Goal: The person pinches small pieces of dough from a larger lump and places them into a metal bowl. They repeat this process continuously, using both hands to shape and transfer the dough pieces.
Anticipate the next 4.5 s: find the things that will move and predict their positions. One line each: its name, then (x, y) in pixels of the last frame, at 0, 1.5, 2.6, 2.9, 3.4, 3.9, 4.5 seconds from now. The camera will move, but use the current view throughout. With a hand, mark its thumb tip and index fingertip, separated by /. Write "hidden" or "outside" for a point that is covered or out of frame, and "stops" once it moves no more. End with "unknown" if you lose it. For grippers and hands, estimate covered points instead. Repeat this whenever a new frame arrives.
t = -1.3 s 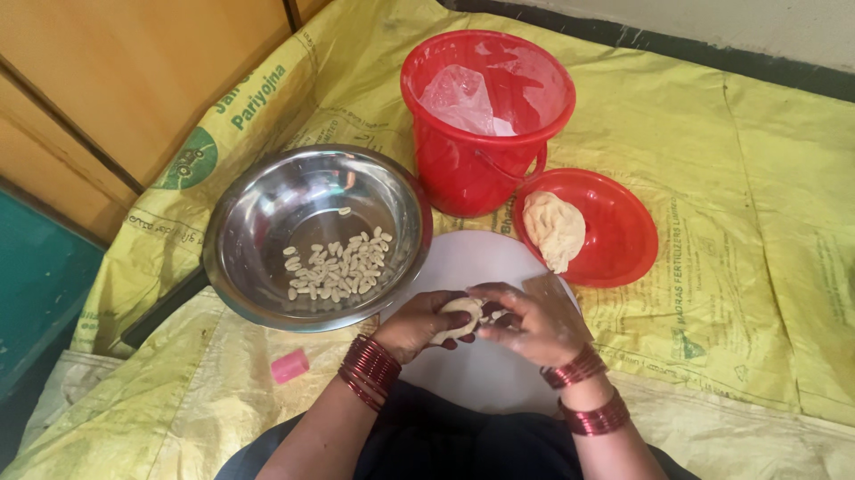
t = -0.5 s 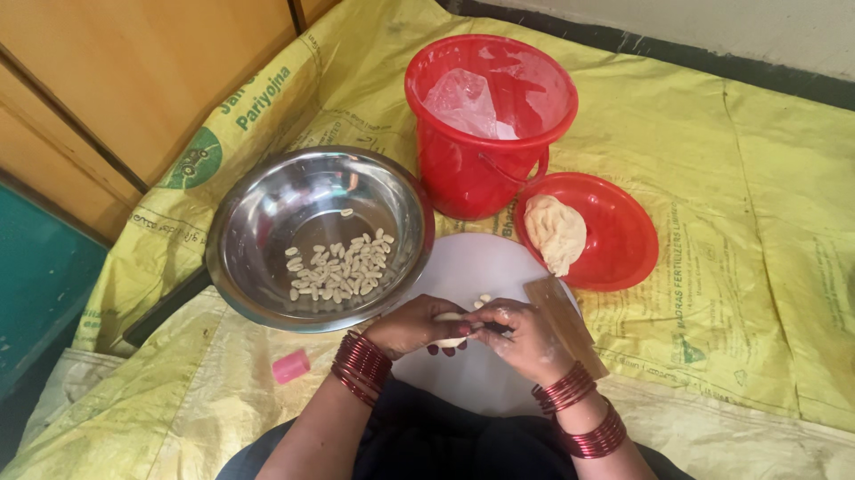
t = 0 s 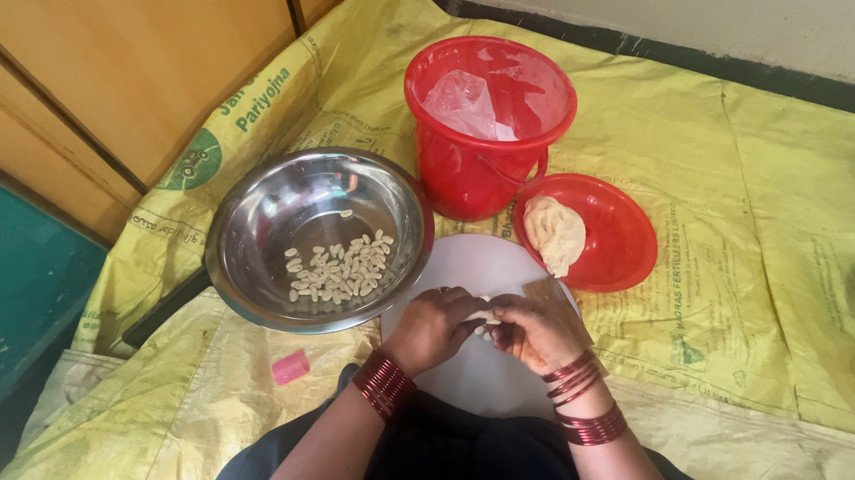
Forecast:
palm-sized dough lump: (477, 316) (454, 290) (457, 296) (421, 273) (422, 273) (439, 283) (423, 284)
small dough ball: hidden (463, 321) (435, 328) (427, 329) (414, 331) (439, 342) hidden
left hand: (474, 323)/(483, 305) (416, 268)/(457, 264) (393, 279)/(449, 271) (354, 260)/(415, 242) (355, 263)/(413, 248) (382, 272)/(413, 254) (424, 270)/(422, 263)
right hand: (500, 307)/(488, 307) (466, 323)/(465, 310) (430, 364)/(436, 298) (422, 388)/(417, 321) (429, 388)/(421, 322) (433, 352)/(428, 324) (530, 310)/(526, 299)

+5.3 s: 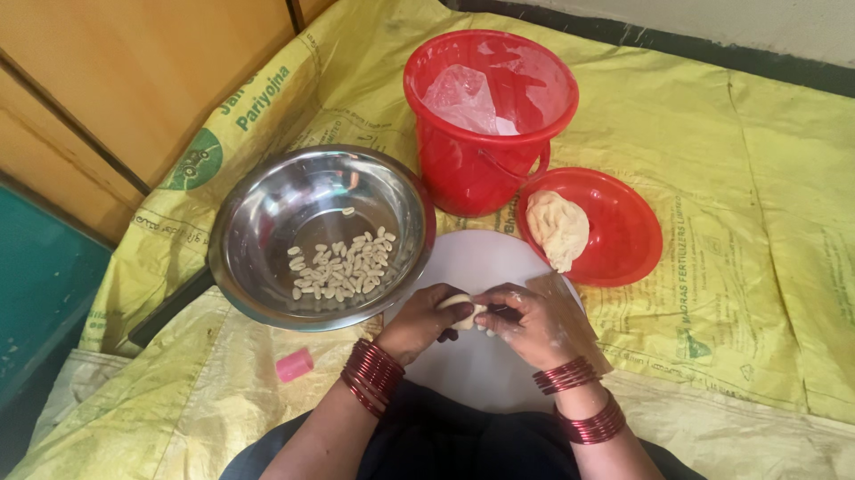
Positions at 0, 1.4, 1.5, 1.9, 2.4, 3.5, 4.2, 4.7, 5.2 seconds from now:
palm-sized dough lump: (461, 312) (463, 300) (465, 308) (479, 310) (444, 291) (417, 271) (451, 293) (448, 292) (444, 288)
small dough ball: hidden hidden (500, 307) (485, 314) (468, 323) (414, 317) hidden hidden hidden
left hand: (469, 307)/(469, 308) (476, 308)/(474, 300) (474, 309)/(474, 310) (467, 317)/(482, 301) (442, 280)/(443, 262) (347, 262)/(403, 242) (383, 276)/(429, 254) (383, 272)/(428, 251) (376, 268)/(419, 242)
right hand: (479, 319)/(475, 299) (494, 314)/(485, 285) (483, 324)/(479, 290) (498, 304)/(491, 303) (482, 325)/(469, 314) (431, 371)/(423, 304) (444, 365)/(427, 302) stops

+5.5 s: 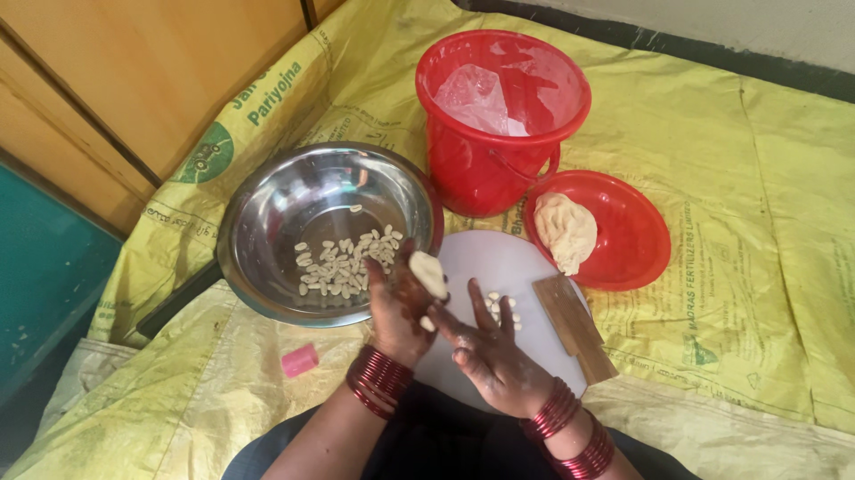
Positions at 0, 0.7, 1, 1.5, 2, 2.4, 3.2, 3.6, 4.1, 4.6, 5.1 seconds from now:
palm-sized dough lump: (429, 273) (433, 287) (442, 293) (464, 306) (469, 323) (472, 305) (478, 305) (435, 277) (438, 289) (475, 303) (464, 300)
small dough ball: hidden hidden hidden hidden hidden hidden (498, 309) (477, 318) (421, 326) (445, 317) (436, 320)
left hand: (364, 259)/(418, 241) (428, 264)/(436, 264) (452, 288)/(454, 282) (474, 310)/(473, 305) (482, 321)/(486, 326) (484, 315)/(481, 299) (476, 309)/(490, 298) (436, 274)/(446, 253) (391, 256)/(425, 242) (411, 270)/(461, 260) (393, 266)/(442, 253)
right hand: (457, 356)/(433, 311) (515, 299)/(532, 289) (536, 318)/(533, 316) (510, 312)/(507, 292) (491, 324)/(489, 313) (503, 311)/(492, 301) (503, 310)/(499, 304) (501, 325)/(483, 312) (445, 346)/(427, 324) (468, 351)/(449, 290) (465, 365)/(441, 297)

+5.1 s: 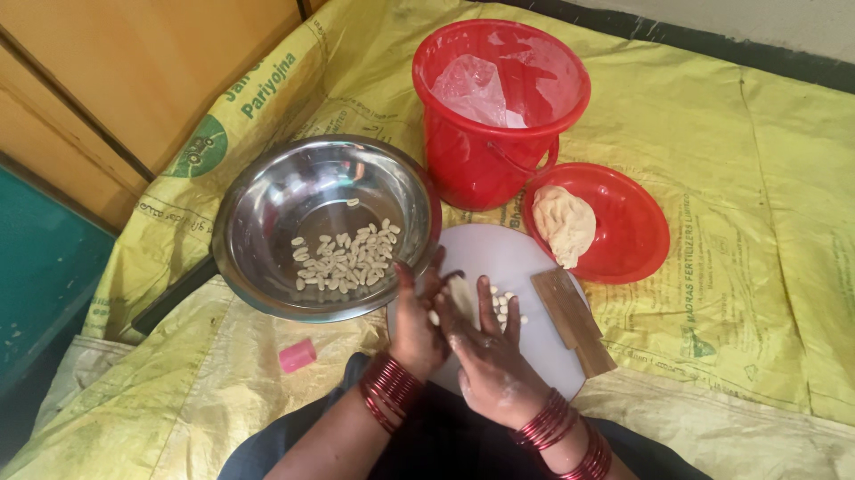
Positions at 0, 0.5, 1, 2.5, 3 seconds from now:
palm-sized dough lump: (462, 297) (440, 284) (455, 290) (433, 316) (437, 316)
small dough ball: (434, 317) (420, 316) (447, 331) (534, 283) hidden
left hand: (391, 263)/(440, 249) (370, 254)/(423, 237) (407, 265)/(441, 250) (447, 288)/(457, 293) (448, 285)/(462, 269)
right hand: (464, 362)/(439, 294) (461, 374)/(430, 307) (443, 341)/(450, 315) (542, 284)/(536, 274) (535, 306)/(528, 298)

